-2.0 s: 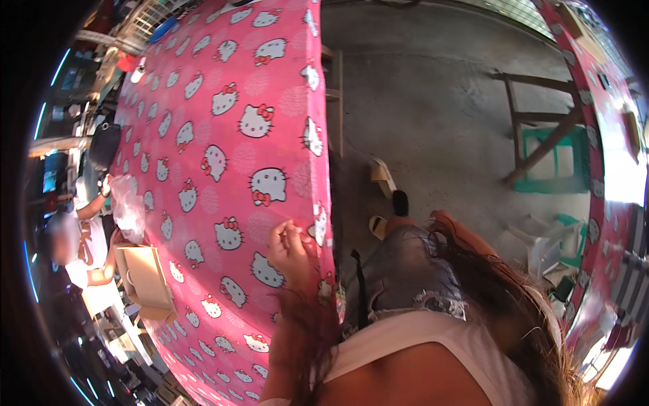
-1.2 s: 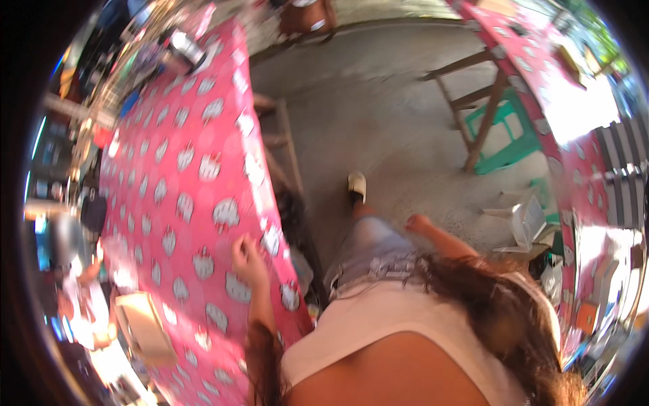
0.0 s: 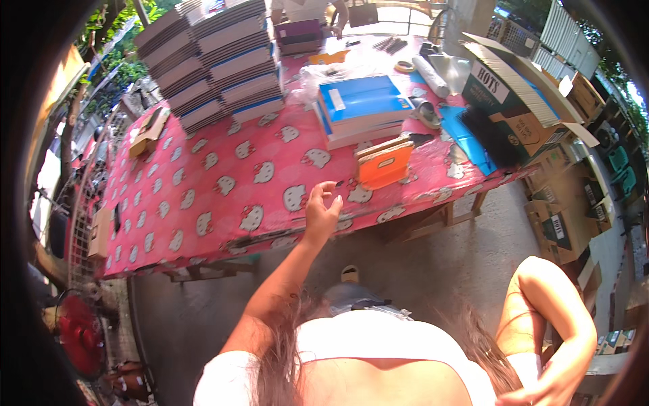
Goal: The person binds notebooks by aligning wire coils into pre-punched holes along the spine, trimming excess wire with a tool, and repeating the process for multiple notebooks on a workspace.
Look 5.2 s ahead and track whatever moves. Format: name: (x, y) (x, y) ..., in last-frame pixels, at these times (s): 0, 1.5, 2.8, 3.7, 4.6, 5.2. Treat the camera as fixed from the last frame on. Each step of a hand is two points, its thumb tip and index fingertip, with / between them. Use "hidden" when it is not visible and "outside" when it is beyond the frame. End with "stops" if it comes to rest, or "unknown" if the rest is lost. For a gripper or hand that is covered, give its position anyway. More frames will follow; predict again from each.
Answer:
light blue notebook: (363, 97) (407, 109) (340, 168) (347, 154) (344, 159) (342, 165)
black wire coil: hidden hidden hidden (428, 114) (422, 123) (426, 134)
left hand: (339, 197)/(333, 184) (361, 155)/(363, 130) (324, 167)/(298, 153) (410, 124)/(404, 121) (407, 132)/(402, 125) (405, 141)/(401, 135)
right hand: outside (427, 83)/(432, 75) (397, 166)/(399, 141) (429, 124)/(424, 111) (424, 124)/(424, 117) (422, 131)/(419, 128)

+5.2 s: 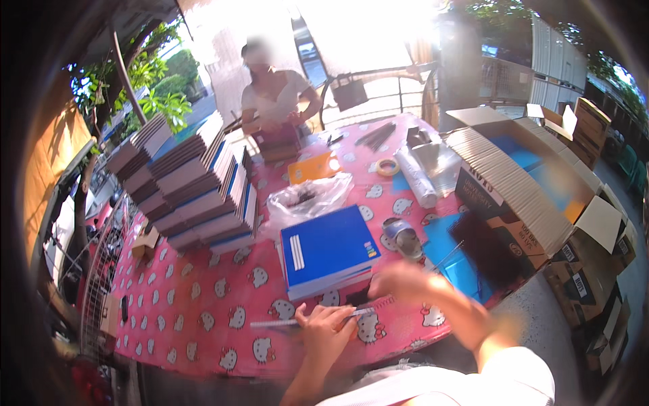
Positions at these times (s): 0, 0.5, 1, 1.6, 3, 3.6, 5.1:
light blue notebook: (302, 323) (312, 320) (306, 315) (319, 318) (325, 317) (330, 318) (323, 314)
blue and white slipper: (404, 240) (427, 226) (388, 290) (372, 280) (284, 292) (416, 231) (425, 236)
black wire coil: (383, 302) (405, 314) (399, 313) (376, 310) (333, 313) stops
left hand: (355, 317)/(351, 309) (355, 323)/(344, 314) (354, 318)/(346, 306) (325, 318)/(309, 306) (273, 318)/(261, 304) (273, 320)/(268, 313) (267, 314)/(272, 308)
right hand: (389, 284)/(387, 280) (419, 240)/(420, 228) (391, 296)/(382, 274) (371, 299)/(355, 276) (312, 299)/(296, 282) (432, 249)/(438, 240) (491, 298)/(493, 301)

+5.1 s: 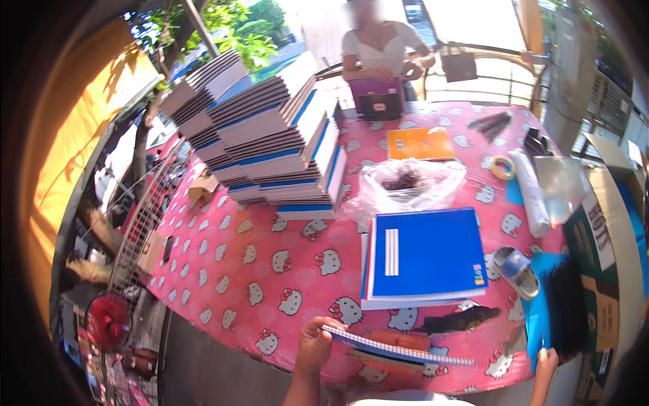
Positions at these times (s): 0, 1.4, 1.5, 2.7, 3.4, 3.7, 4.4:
light blue notebook: (390, 351) (461, 375) (464, 377) (296, 328) stops
dark blue notebook: (427, 253) (427, 253) (427, 253) (431, 252) (431, 251) (439, 252) (459, 239)
blue-handled pliers: (544, 347) (441, 398) (440, 404) (515, 389) stops
black wire coil: (401, 350) (473, 363) (473, 366) hidden hidden hidden hidden
left hand: (324, 337)/(331, 327) (428, 363)/(436, 363) (429, 368)/(434, 370) (373, 335)/(367, 324) (368, 266)/(369, 260) (377, 271)/(377, 266) (370, 222)/(371, 206)
right hand: (542, 353)/(542, 356) outside/(446, 389) (449, 402)/(436, 393) (465, 254)/(474, 251) (468, 252)/(474, 249) (474, 253)/(482, 250) (478, 246)/(486, 231)

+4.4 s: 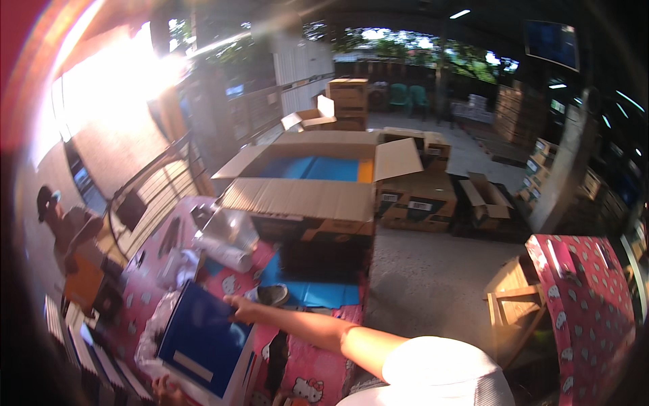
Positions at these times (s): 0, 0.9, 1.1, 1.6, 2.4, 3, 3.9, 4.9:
dark blue notebook: (206, 337) (193, 330) (170, 338) (171, 358) outside outside outside outside
left hand: (173, 390)/(161, 380) (186, 371)/(172, 364) (180, 377)/(165, 372) (165, 394)/(149, 391) outside (264, 404)/(258, 401) (279, 399)/(271, 397) (284, 404)/(275, 405)
right hand: (218, 325)/(210, 313) (217, 330)/(213, 301) (206, 336)/(201, 306) (202, 344)/(192, 325) (298, 394)/(288, 389) (277, 283)/(265, 281) (291, 387)/(281, 381) (285, 396)/(277, 387)

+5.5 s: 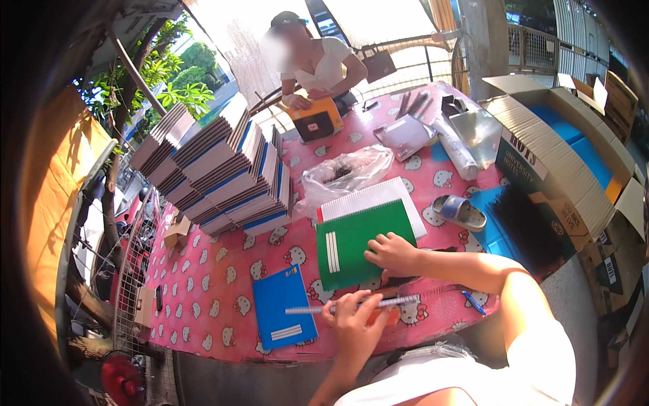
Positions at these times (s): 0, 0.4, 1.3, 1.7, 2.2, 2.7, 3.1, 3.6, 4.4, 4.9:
dark blue notebook: (345, 308) (345, 310) (343, 308) (349, 305) (356, 299) (358, 303) (362, 302) (351, 306) (355, 303) (390, 295)
green notebook: (365, 242) (359, 223) stops
blue and white slipper: (459, 212) (459, 212) (457, 186) (418, 273) (392, 265) (386, 256) (350, 261) (338, 257) (439, 228) (439, 228)
blue-handled pliers: (473, 301) (473, 301) (473, 301) (473, 301) (473, 301) (473, 301) (473, 301) (473, 301) (465, 292) (376, 330)
black wire coil: (431, 293) (424, 292) (428, 290) (433, 294) (418, 288) (402, 285) (395, 287) (374, 290) (361, 285) (398, 273)
left hand: (385, 309)/(380, 299) (380, 304)/(370, 298) (382, 309)/(371, 299) (385, 306)/(376, 299) (374, 302)/(360, 292) (344, 307)/(328, 300) (326, 299)/(312, 291) (303, 306)/(290, 294) (304, 292)/(301, 286) (372, 287)/(369, 282)
right hand: (380, 269)/(370, 253) (402, 232)/(403, 216) (461, 214)/(461, 204) (425, 272)/(413, 252) (402, 274)/(395, 252) (387, 276)/(377, 260) (372, 274)/(361, 257) (347, 283)/(332, 265) (472, 294)/(481, 276) (395, 324)/(396, 295)

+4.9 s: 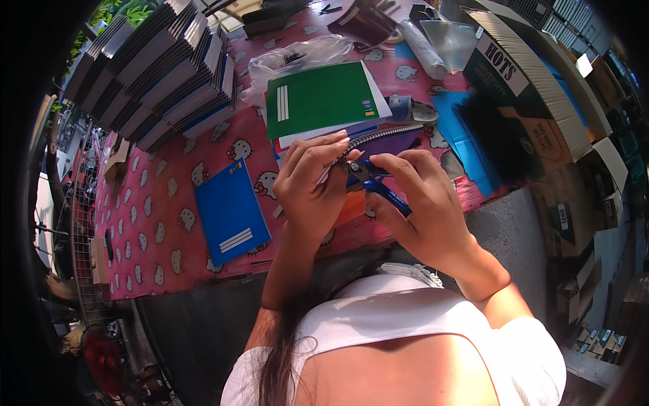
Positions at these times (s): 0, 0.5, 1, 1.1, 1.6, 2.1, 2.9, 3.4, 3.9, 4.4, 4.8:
dark blue notebook: (377, 152) (252, 176) (234, 228) (235, 226) (233, 231) stops
green notebook: (321, 98) (321, 98) (321, 101) (340, 94) (300, 148) (315, 193) (308, 184) (303, 189) (304, 192) (303, 197) (307, 192)
blue and white slipper: (411, 110) (411, 110) (411, 110) (411, 110) (411, 110) (411, 110) (411, 110) (411, 110) (411, 110) (410, 85) (378, 156)
blue-handled pliers: (377, 183) (423, 193) (425, 199) stops
black wire coil: (377, 136) (237, 145) hidden hidden hidden hidden hidden hidden hidden hidden hidden
black wire coil: hidden hidden hidden hidden hidden hidden (403, 160) (406, 161) (422, 169) (402, 182) (406, 177)
left hand: (343, 155)/(343, 144) (144, 231)/(143, 223) (238, 182)/(216, 170) (251, 194)/(229, 188) (250, 188)/(235, 176) (287, 216)/(240, 207) (361, 175)/(356, 163) (363, 178)/(353, 167) (359, 187)/(351, 172) (362, 194)/(349, 181) (368, 191)/(354, 184)
right hand: (378, 199)/(379, 159) (414, 197)/(422, 180) (369, 100)/(380, 98) (385, 92)/(391, 84) (376, 155)/(373, 116) (368, 204)/(365, 166) (403, 169)/(395, 150) (400, 167)/(393, 155) (386, 175)/(386, 166) (413, 116)/(417, 103) (398, 161)/(385, 137)

